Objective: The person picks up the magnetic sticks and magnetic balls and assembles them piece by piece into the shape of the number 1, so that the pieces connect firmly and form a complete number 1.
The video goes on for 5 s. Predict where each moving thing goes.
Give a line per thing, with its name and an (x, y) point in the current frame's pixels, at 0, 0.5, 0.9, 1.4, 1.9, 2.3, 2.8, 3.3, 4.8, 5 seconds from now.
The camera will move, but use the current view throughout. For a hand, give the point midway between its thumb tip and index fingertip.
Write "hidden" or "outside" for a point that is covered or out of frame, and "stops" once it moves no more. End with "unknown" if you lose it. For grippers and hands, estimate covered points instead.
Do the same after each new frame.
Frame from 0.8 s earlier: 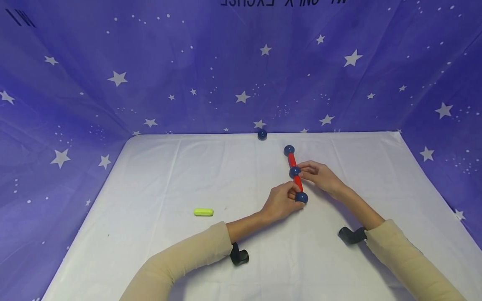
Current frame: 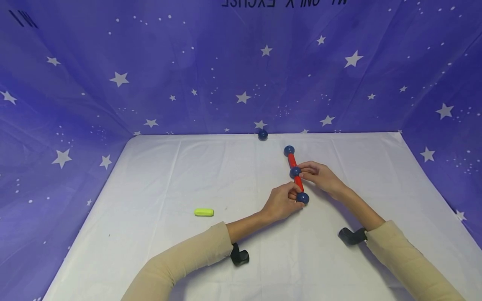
yellow magnetic stick: (204, 212) (204, 212) (204, 212) (204, 212) (204, 212) (204, 212) (204, 213) (203, 212) (253, 208) (261, 208)
left hand: (302, 200) (302, 200) (302, 200) (298, 201) (271, 202) (228, 198) (206, 211) (206, 215) (253, 208) (261, 208)

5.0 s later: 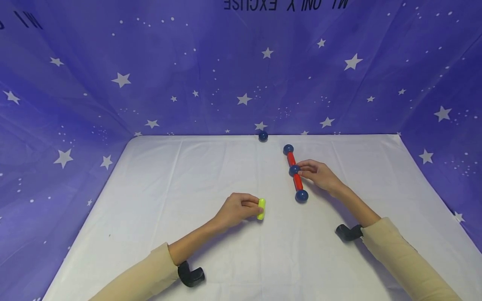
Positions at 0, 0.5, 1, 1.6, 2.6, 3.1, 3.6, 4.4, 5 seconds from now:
yellow magnetic stick: (261, 209) (280, 213) (294, 218) (305, 216) (306, 211) stops
left hand: (261, 209) (281, 213) (295, 218) (305, 217) (307, 213) (307, 213) (307, 214) (304, 214) (283, 182)

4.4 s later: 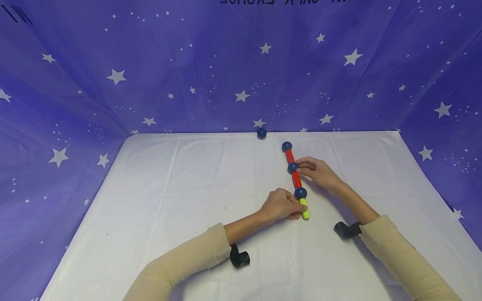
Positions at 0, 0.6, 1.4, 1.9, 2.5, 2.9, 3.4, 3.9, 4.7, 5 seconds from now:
blue magnetic ball: (261, 133) (261, 133) (261, 133) (261, 133) (261, 133) (261, 133) (262, 132) (261, 132) (262, 139) (262, 144)
left hand: (303, 211) (281, 180) (261, 145) (259, 136) (260, 133) (261, 133) (261, 132) (260, 132) (261, 138) (261, 144)

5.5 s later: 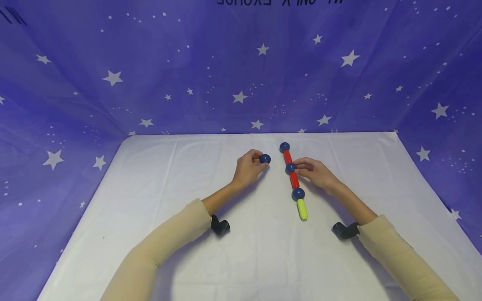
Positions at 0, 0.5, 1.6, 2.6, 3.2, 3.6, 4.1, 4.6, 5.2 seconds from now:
blue magnetic ball: (265, 159) (275, 182) (292, 212) (296, 221) (298, 222) stops
left hand: (264, 160) (274, 183) (291, 215) (295, 225) (297, 226) stops
right hand: (294, 168) (293, 168) (294, 168) (294, 169) (297, 170) (300, 173) (307, 188) (303, 208) (302, 211)

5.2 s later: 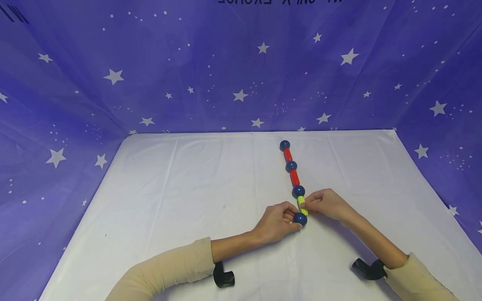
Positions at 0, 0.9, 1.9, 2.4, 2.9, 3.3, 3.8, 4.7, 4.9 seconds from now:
chain of red magnetic sticks and blue balls: (291, 166) (291, 166) (291, 166) (292, 166) (292, 166) (291, 166) (288, 166) (282, 165) (280, 165)
blue magnetic ball: (298, 191) (299, 191) (298, 192) (298, 191) (298, 191) (297, 191) (294, 190) (288, 190) (286, 189)
yellow magnetic stick: (303, 206) (302, 205) (302, 205) (302, 205) (302, 205) (301, 204) (299, 204) (292, 202) (290, 203)
right hand: (302, 208) (302, 208) (302, 208) (301, 207) (302, 204) (302, 203) (300, 203) (293, 203) (292, 202)

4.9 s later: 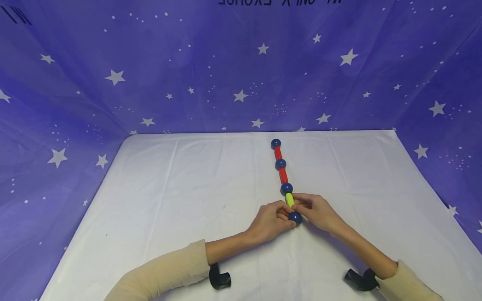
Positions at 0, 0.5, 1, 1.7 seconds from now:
chain of red magnetic sticks and blue balls: (280, 165) (278, 163) (273, 163) (266, 162)
blue magnetic ball: (286, 189) (283, 189) (279, 187) (271, 185)
yellow magnetic stick: (290, 202) (287, 201) (282, 200) (275, 198)
blue magnetic ball: (295, 218) (291, 217) (286, 215) (279, 214)
left hand: (293, 221) (290, 220) (285, 219) (278, 216)
right hand: (292, 202) (289, 201) (283, 200) (277, 197)

